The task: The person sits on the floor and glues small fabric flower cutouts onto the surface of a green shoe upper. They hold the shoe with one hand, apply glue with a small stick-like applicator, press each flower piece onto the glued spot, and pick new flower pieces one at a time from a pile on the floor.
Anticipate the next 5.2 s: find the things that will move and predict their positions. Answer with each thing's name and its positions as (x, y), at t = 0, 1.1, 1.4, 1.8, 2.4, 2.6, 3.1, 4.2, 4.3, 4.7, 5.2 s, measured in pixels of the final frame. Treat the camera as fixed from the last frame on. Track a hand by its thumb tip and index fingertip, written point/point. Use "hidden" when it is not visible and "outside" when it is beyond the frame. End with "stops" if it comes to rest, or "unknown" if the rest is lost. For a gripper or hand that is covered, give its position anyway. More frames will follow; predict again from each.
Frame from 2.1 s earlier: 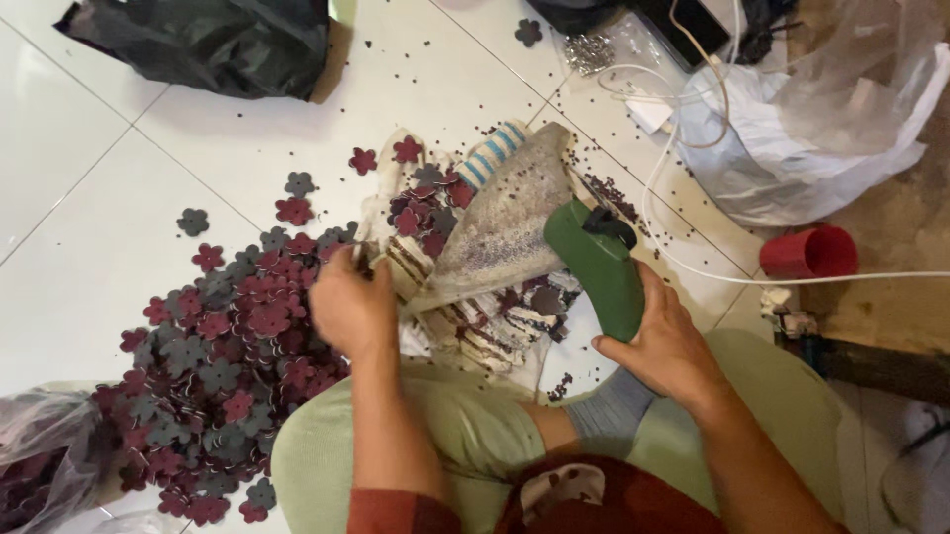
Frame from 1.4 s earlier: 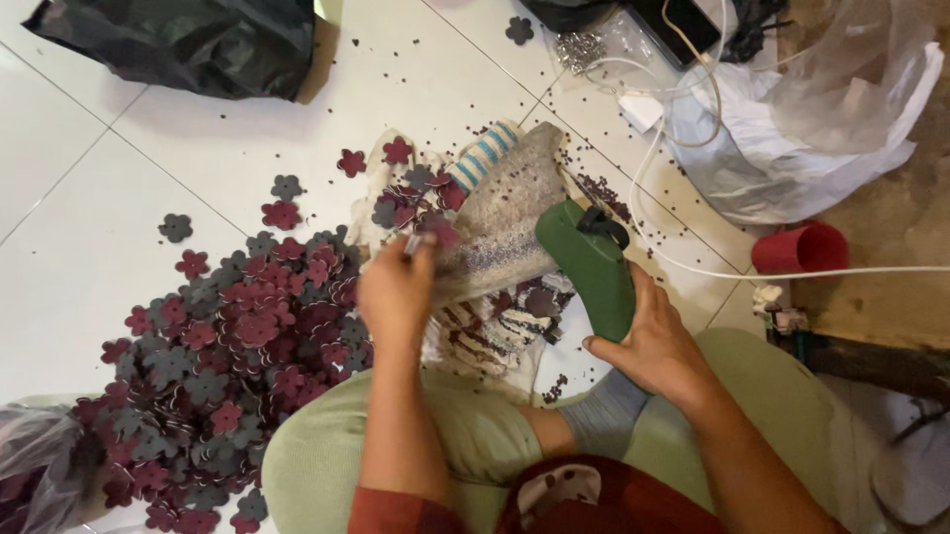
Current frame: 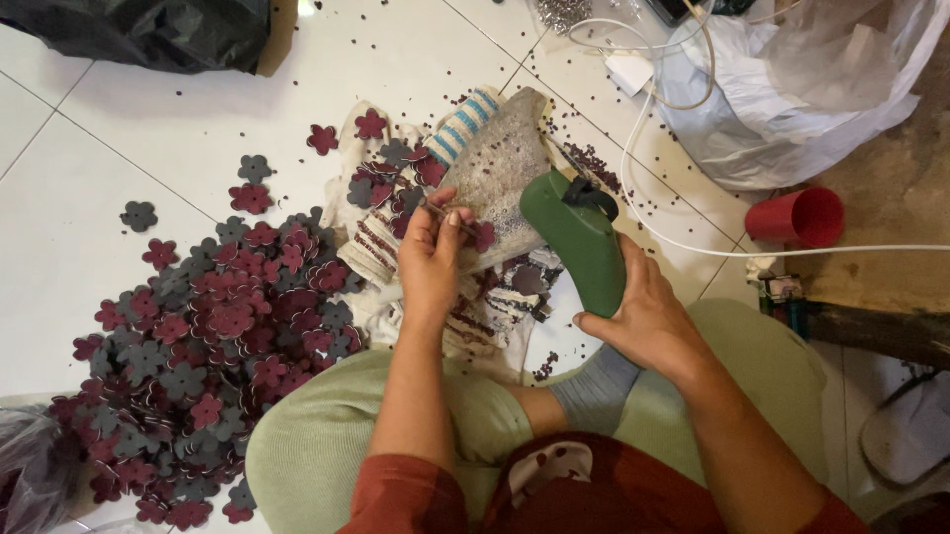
green shoe last: (576, 243) (733, 248) (539, 246) (648, 248) (737, 267) (554, 237) (560, 263) (563, 250) (561, 249) (557, 250) (554, 251)
thin metal stick tool: (445, 217) (493, 231) (499, 227) (507, 221) (509, 223) (487, 219) (432, 209) (372, 224) (353, 223) (456, 226) (448, 219)
left hand: (455, 210)/(455, 187) (500, 237)/(500, 219) (494, 239)/(497, 223) (502, 228)/(505, 211) (506, 226)/(510, 208) (496, 221)/(495, 212) (435, 206)/(443, 193) (390, 218)/(376, 221) (380, 217)/(373, 222) (471, 229)/(453, 224) (453, 210)/(452, 193)
right hand: (579, 321)/(626, 234) (587, 338)/(637, 249) (554, 333)/(599, 238) (562, 323)/(589, 277) (578, 336)/(644, 242) (558, 324)/(606, 231) (575, 340)/(600, 244) (571, 327)/(609, 238) (573, 329)/(609, 241) (569, 327)/(603, 237) (566, 327)/(600, 235)

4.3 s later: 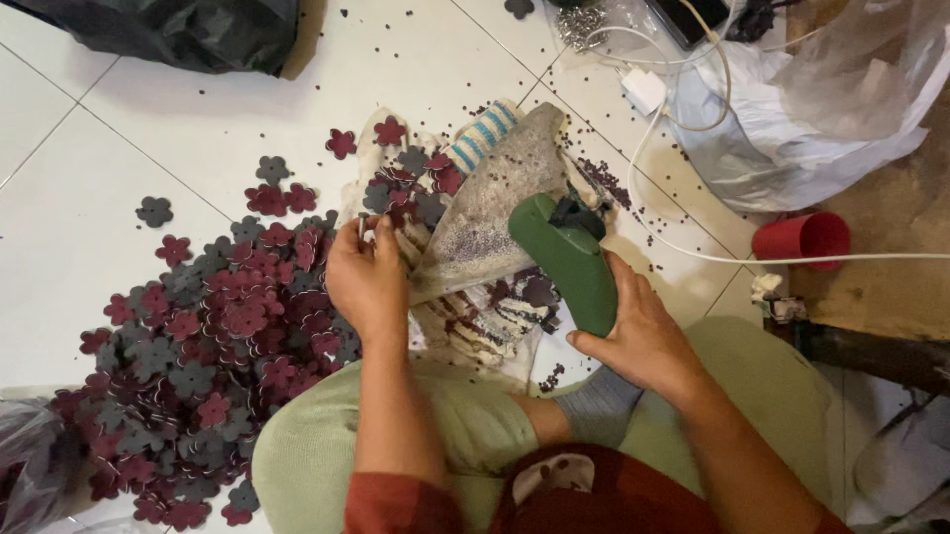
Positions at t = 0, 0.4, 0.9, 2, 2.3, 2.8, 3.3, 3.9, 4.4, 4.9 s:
green shoe last: (567, 261) (563, 262) (560, 263) (559, 264) (588, 242) (544, 255) (709, 288) (649, 260) (556, 281) (576, 257)
thin metal stick tool: (362, 227) (464, 234) (457, 227) (470, 230) (497, 242) hidden hidden hidden (461, 221) (480, 240)
left hand: (390, 222)/(381, 226) (479, 237)/(460, 231) (462, 218)/(462, 201) (481, 237)/(487, 224) (500, 243)/(502, 221) (496, 253)/(502, 232) (504, 245)/(508, 225) (502, 245)/(504, 230) (471, 227)/(479, 218) (485, 248)/(471, 235)
right hand: (576, 341)/(614, 255) (572, 339)/(609, 250) (570, 339)/(606, 249) (569, 346)/(605, 255) (590, 337)/(652, 243) (552, 342)/(602, 250) (564, 335)/(624, 254) (559, 338)/(590, 269) (581, 355)/(601, 262) (583, 335)/(621, 244)

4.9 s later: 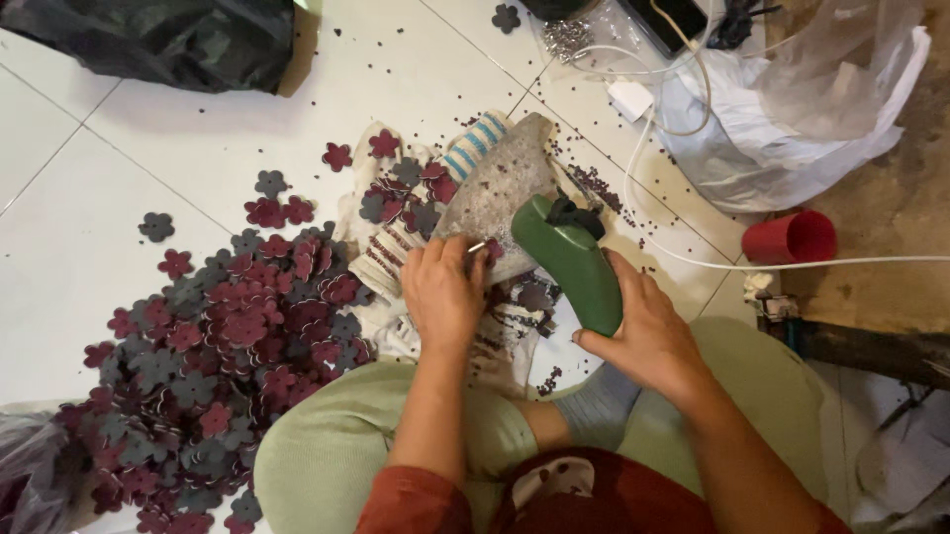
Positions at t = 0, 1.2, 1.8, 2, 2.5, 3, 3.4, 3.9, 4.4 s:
green shoe last: (572, 263) (558, 264) (557, 266) (555, 265) (555, 267) (555, 267) (555, 266) (554, 264) (687, 301)
thin metal stick tool: (477, 248) (456, 245) (437, 235) (446, 235) (456, 236) (458, 237) (460, 236) (495, 244) hidden
left hand: (482, 255)/(467, 243) (460, 249)/(453, 238) (442, 231)/(441, 212) (453, 230)/(452, 213) (466, 231)/(468, 216) (465, 232)/(471, 221) (468, 235)/(473, 218) (490, 253)/(497, 233) (500, 258)/(503, 242)
right hand: (580, 339)/(615, 248) (566, 339)/(603, 251) (567, 343)/(598, 252) (565, 342)/(598, 250) (565, 343)/(598, 250) (564, 343)/(598, 252) (565, 344)/(598, 253) (562, 344)/(599, 250) (565, 358)/(591, 289)

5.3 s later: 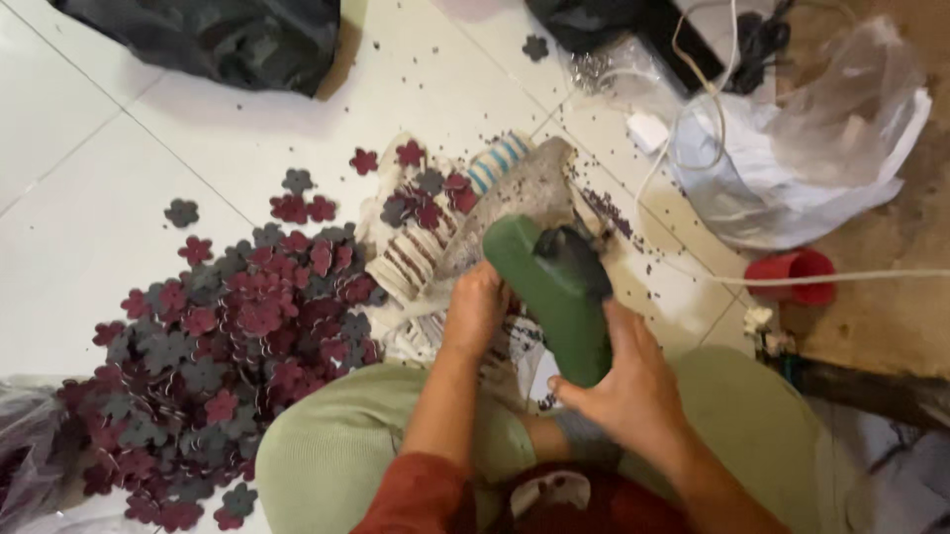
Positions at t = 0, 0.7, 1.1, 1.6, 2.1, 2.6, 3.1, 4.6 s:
green shoe last: (554, 297) (573, 292) (569, 299) (567, 289) (560, 288) stops
thin metal stick tool: hidden (497, 250) (442, 241) (488, 262) (488, 259) (485, 263) (493, 270) (433, 231)
left hand: (508, 275)/(511, 264) (500, 251)/(500, 243) (458, 241)/(459, 229) (489, 266)/(485, 254) (483, 262)/(482, 249) (479, 266)/(485, 248) (488, 272)/(490, 255) (451, 233)/(451, 228)
right hand: (556, 381)/(612, 298) (569, 376)/(626, 285) (569, 384)/(609, 294) (564, 368)/(609, 283) (561, 370)/(603, 281) (557, 366)/(601, 277) stops

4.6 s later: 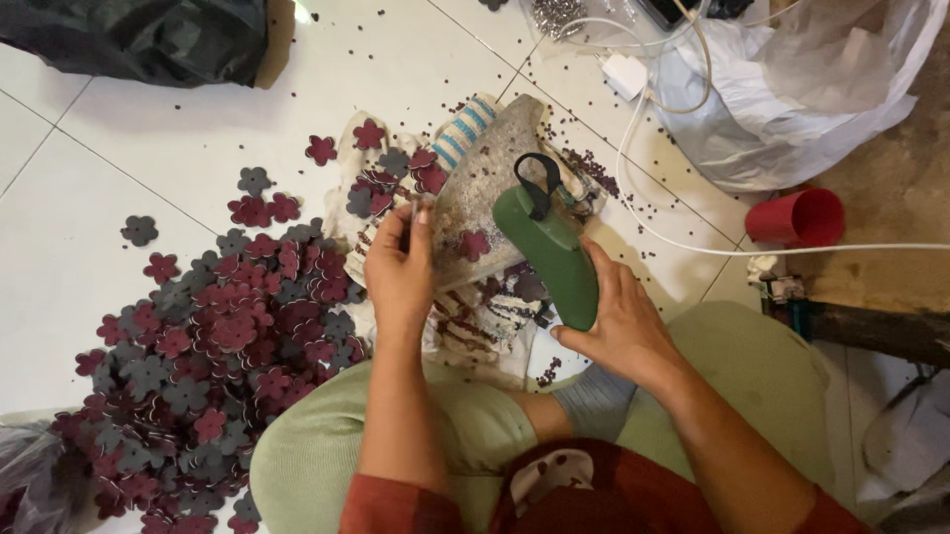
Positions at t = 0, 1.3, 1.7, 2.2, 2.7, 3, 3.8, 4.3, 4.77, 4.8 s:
green shoe last: (549, 254) (547, 255) (709, 208) (527, 258) (542, 235) (607, 218) (558, 276) (555, 274) (560, 255) (559, 256)
thin metal stick tool: (414, 212) (458, 232) (483, 237) hidden hidden hidden (489, 229) (433, 216) (388, 225) (362, 231)
maroon flower cutout: (473, 245) (473, 245) (473, 245) (473, 245) (473, 245) (473, 245) (473, 245) (473, 245) (391, 228) (359, 235)
left hand: (432, 212)/(432, 206) (468, 241)/(470, 224) (481, 242)/(484, 225) (488, 250)/(488, 242) (503, 234)/(501, 214) (506, 235)/(505, 211) (492, 233)/(492, 212) (441, 224)/(432, 210) (395, 224)/(381, 218) (373, 220)/(358, 216)
right hand: (558, 335)/(590, 237) (557, 339)/(588, 239) (607, 355)/(662, 254) (550, 351)/(586, 244) (554, 332)/(600, 235) (594, 339)/(640, 242) (576, 351)/(599, 254) (571, 351)/(592, 254) (567, 332)/(602, 241) (567, 332)/(602, 242)

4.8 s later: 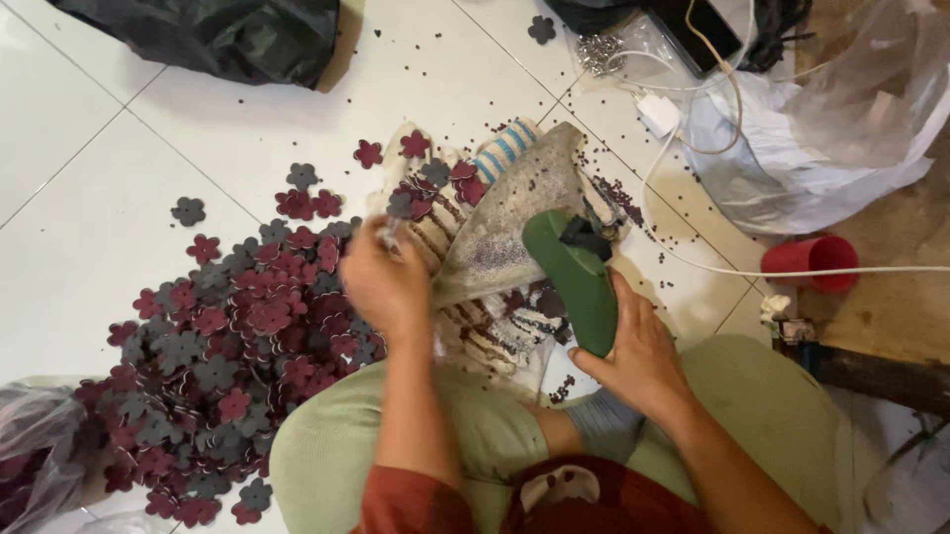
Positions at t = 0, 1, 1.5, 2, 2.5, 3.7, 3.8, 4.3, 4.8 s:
green shoe last: (574, 279) (564, 277) (564, 281) (562, 282) (561, 282) (594, 272) (811, 285) (584, 275) (559, 286)
thin metal stick tool: (387, 236) (475, 255) (468, 243) (467, 240) (477, 239) hidden hidden hidden hidden
left hand: (399, 226)/(386, 221) (479, 259)/(480, 248) (467, 236)/(467, 214) (473, 234)/(475, 211) (487, 247)/(490, 234) (514, 260)/(512, 247) (519, 258)/(522, 240) (516, 263)/(516, 251) (506, 265)/(510, 249)
right hand: (576, 354)/(618, 270) (568, 356)/(610, 271) (567, 359)/(609, 270) (568, 360)/(607, 270) (567, 362)/(608, 273) (580, 381)/(623, 293) (610, 394)/(674, 291) (582, 372)/(648, 283) (562, 362)/(612, 273)

